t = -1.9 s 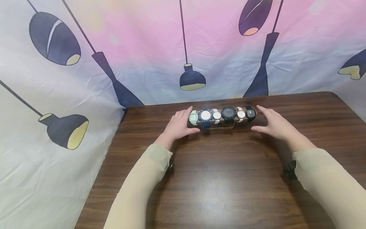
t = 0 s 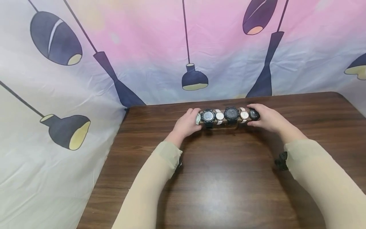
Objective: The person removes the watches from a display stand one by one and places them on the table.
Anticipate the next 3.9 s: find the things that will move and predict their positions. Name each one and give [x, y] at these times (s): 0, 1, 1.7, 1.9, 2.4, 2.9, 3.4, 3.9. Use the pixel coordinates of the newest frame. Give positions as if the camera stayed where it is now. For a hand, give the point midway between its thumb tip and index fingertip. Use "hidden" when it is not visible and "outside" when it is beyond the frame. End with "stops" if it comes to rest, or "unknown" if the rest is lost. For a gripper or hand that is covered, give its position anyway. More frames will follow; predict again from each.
small black watch with thin strap: [254, 114] [255, 115] [261, 115] [261, 115] [265, 120] [265, 122] [265, 128] [257, 134]
right hand: [245, 114] [245, 116] [251, 114] [251, 115] [256, 117] [258, 120] [259, 124] [250, 131]

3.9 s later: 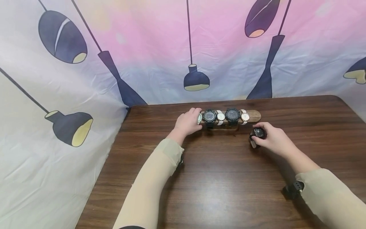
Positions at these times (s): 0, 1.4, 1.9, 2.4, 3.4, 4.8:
small black watch with thin strap: [258, 135] [222, 146] [212, 148] [203, 152] [203, 158] [203, 160]
right hand: [251, 132] [213, 144] [202, 148] [193, 153] [195, 157] [215, 141]

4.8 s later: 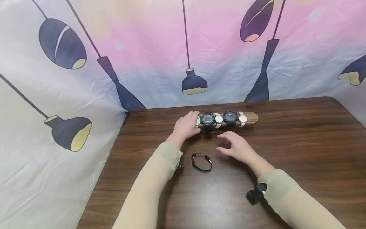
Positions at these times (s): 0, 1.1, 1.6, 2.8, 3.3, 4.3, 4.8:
rose-gold watch with white strap: [242, 118] [242, 118] [242, 118] [243, 120] [246, 120] [250, 120] [250, 119]
right hand: [213, 143] [239, 126] [241, 120] [237, 120] [239, 120] [243, 120] [243, 120]

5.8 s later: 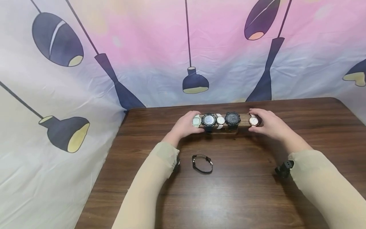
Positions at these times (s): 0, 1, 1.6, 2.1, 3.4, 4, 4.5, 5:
rose-gold watch with white strap: [253, 121] [255, 121] [258, 120] [264, 125] [254, 145] [237, 158] [234, 163] [233, 163]
right hand: [246, 121] [248, 121] [252, 121] [257, 122] [241, 138] [223, 152] [220, 156] [222, 160]

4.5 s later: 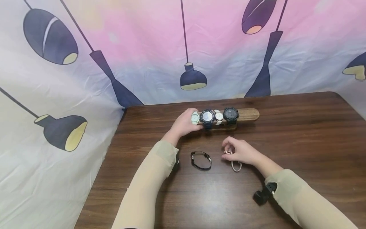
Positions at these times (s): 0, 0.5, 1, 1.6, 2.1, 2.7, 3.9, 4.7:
right hand: [218, 153] [220, 156] [223, 157] [218, 158] [216, 158] [221, 147] [231, 115] [227, 114]

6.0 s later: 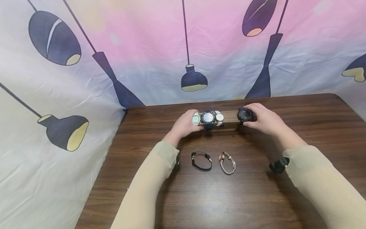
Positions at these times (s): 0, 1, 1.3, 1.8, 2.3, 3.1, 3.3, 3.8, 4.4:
large black digital sports watch: [245, 114] [251, 115] [251, 115] [255, 115] [254, 114] [261, 118] [262, 119] [262, 127] [251, 139]
right hand: [240, 115] [246, 116] [246, 116] [249, 116] [249, 116] [255, 119] [257, 121] [256, 129] [246, 140]

